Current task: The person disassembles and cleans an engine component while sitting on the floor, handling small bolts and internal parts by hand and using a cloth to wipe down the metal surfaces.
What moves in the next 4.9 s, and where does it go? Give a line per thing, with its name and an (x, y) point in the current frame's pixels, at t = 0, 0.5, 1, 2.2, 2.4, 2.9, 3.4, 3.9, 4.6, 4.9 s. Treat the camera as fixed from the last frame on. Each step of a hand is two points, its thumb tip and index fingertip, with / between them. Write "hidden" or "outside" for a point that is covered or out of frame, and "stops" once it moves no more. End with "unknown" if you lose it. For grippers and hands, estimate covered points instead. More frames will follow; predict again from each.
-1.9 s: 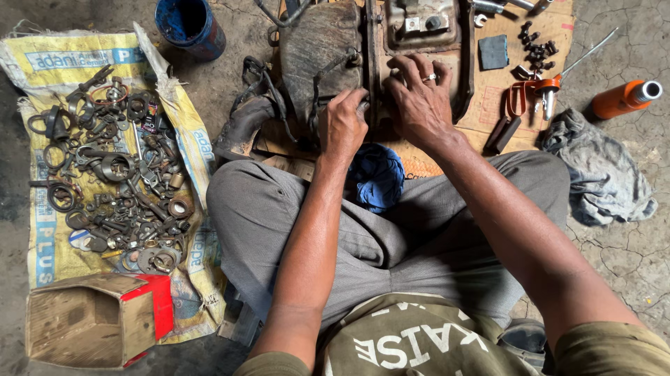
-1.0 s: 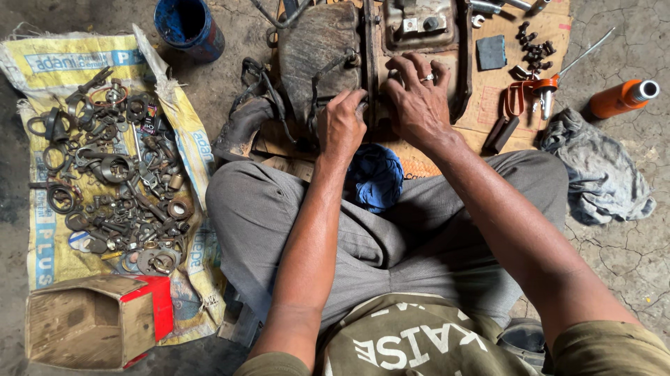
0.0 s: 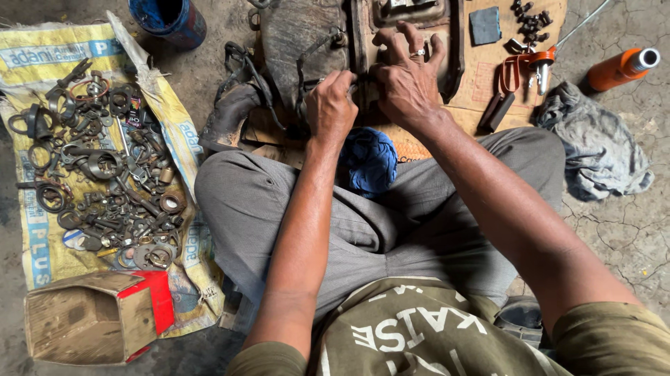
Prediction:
blue cloth: (370, 161) (370, 161) (371, 172) stops
small dark bolts with nuts: hidden hidden hidden (437, 117) (408, 124) (385, 116) (389, 121) (386, 123) (381, 124) (397, 119)
left hand: (342, 88)/(350, 80) (392, 160)/(375, 141) (388, 165)/(389, 152) (419, 139)/(414, 102) (406, 132)/(400, 111) (381, 107)/(372, 127) (391, 112)/(373, 131) (383, 108)/(366, 123) (390, 114)/(369, 128) (401, 129)/(390, 109)
right hand: (372, 88)/(374, 80) (478, 50)/(491, 33) (562, 30)/(569, 17) (447, 101)/(436, 109) (415, 113)/(408, 118) (400, 121)/(395, 115) (394, 124)/(395, 119) (391, 127)/(386, 116) (381, 132)/(384, 108) (403, 114)/(400, 107)

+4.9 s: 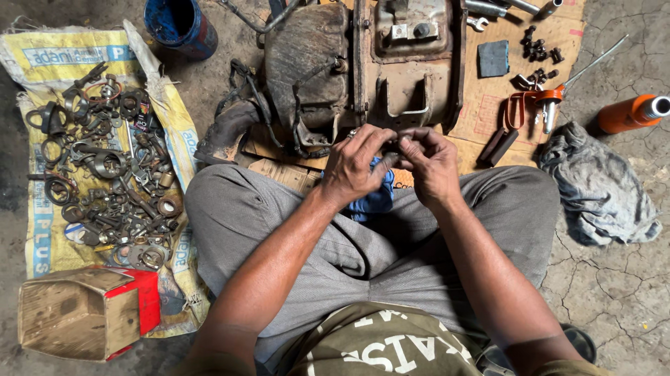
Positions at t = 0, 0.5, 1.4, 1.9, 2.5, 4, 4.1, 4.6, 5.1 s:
small dark bolts with nuts: (397, 146) (393, 147) (385, 143) (398, 154) (393, 141) (389, 135) (387, 140) (351, 116) (233, 127)
left hand: (398, 158)/(389, 137) (390, 153)/(381, 152) (376, 130)/(371, 158) (381, 150)/(384, 137) (390, 142)/(387, 129) (377, 132)/(383, 127) (387, 143)/(392, 129) (354, 123)/(355, 103) (240, 124)/(231, 113)
right hand: (404, 141)/(402, 133) (405, 147)/(407, 136) (394, 151)/(397, 139) (407, 136)/(398, 147) (400, 144)/(401, 131) (393, 150)/(400, 138) (397, 150)/(403, 138) (408, 143)/(411, 130) (240, 53)/(201, 19)

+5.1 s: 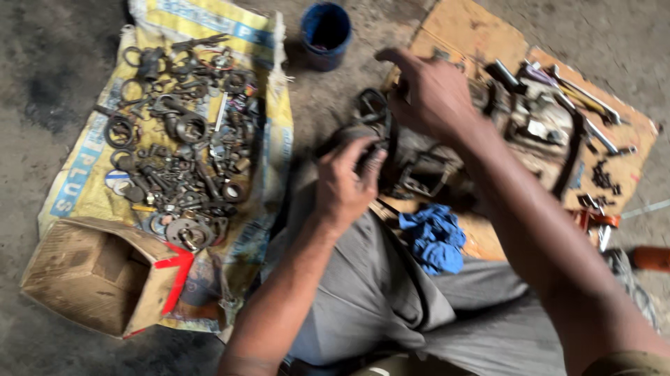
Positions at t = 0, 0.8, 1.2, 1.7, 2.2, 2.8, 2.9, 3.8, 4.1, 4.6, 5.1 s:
small dark bolts with nuts: (372, 153) (367, 142) (343, 126) (401, 148) (416, 163) (418, 164) (420, 165) (419, 180) (426, 190) (451, 242) (433, 244)
left hand: (382, 152)/(376, 140) (373, 144)/(367, 130) (344, 135)/(335, 117) (405, 160)/(400, 144) (414, 174)/(412, 156) (417, 174)/(415, 159) (416, 179)/(416, 161) (423, 190)/(423, 163) (433, 200)/(431, 175) (447, 257)/(451, 237) (429, 248)/(433, 237)
right hand: (395, 93)/(382, 55) (361, 63)/(343, 51) (369, 112)/(356, 50) (409, 193)/(418, 143) (432, 193)/(440, 144) (430, 197)/(446, 146) (430, 199)/(443, 148) (459, 236)/(457, 166) (442, 235)/(440, 177) (463, 254)/(461, 238) (460, 266)/(465, 254)

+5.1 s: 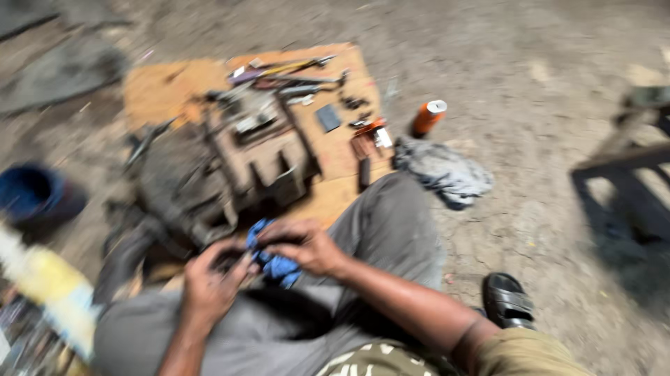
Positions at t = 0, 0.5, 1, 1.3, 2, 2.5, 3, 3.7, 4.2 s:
small dark bolts with nuts: (241, 256) (244, 249) (246, 252) (245, 251) (247, 246) (246, 241) (171, 130) (195, 148) (196, 150)
left hand: (247, 259)/(246, 248) (244, 256)/(238, 244) (248, 261)/(241, 248) (245, 260)/(239, 246) (240, 241)/(240, 257) (232, 240)/(229, 243) (177, 135)/(162, 133) (193, 148)/(187, 144) (192, 149)/(191, 147)
right hand: (269, 252)/(263, 241) (263, 232)/(264, 245) (256, 237)/(264, 250) (258, 235)/(259, 252) (255, 250)/(253, 241) (257, 244)/(254, 232) (273, 93)/(273, 88) (288, 111)/(290, 108) (288, 114)/(287, 111)

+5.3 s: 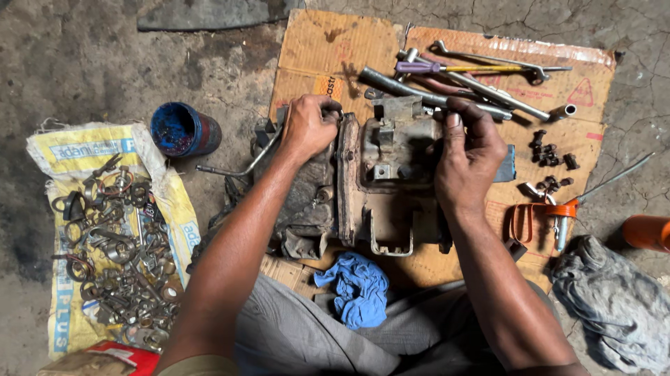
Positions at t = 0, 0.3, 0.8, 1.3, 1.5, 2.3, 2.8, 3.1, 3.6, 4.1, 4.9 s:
left hand: (331, 115)/(337, 107) (337, 116)/(339, 106) (340, 111)/(346, 99) stops
right hand: (453, 116)/(453, 103) (452, 115)/(450, 103) (363, 106)/(357, 85) (366, 116)/(368, 100) (365, 113)/(366, 98) (360, 108)/(358, 101) (357, 114)/(358, 100) (358, 116)/(359, 95) stops

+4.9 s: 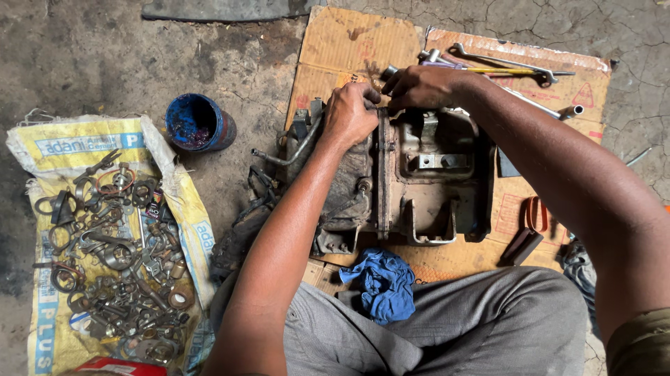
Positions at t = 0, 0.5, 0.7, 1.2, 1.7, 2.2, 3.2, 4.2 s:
blue cloth: (381, 284) (381, 284) (381, 284) (381, 284) (381, 284) (381, 284) (368, 267) (397, 254)
left hand: (373, 111)/(376, 102) (371, 111)/(376, 100) (371, 111)/(375, 101) (365, 117)/(362, 111) (368, 114)/(371, 111) (371, 116)/(364, 109) unknown
right hand: (388, 116)/(384, 96) (391, 121)/(385, 96) (389, 116)/(382, 94) (393, 116)/(389, 112) (391, 119)/(386, 102) (391, 121)/(388, 116) (391, 282)/(379, 251) (480, 223)/(494, 206)

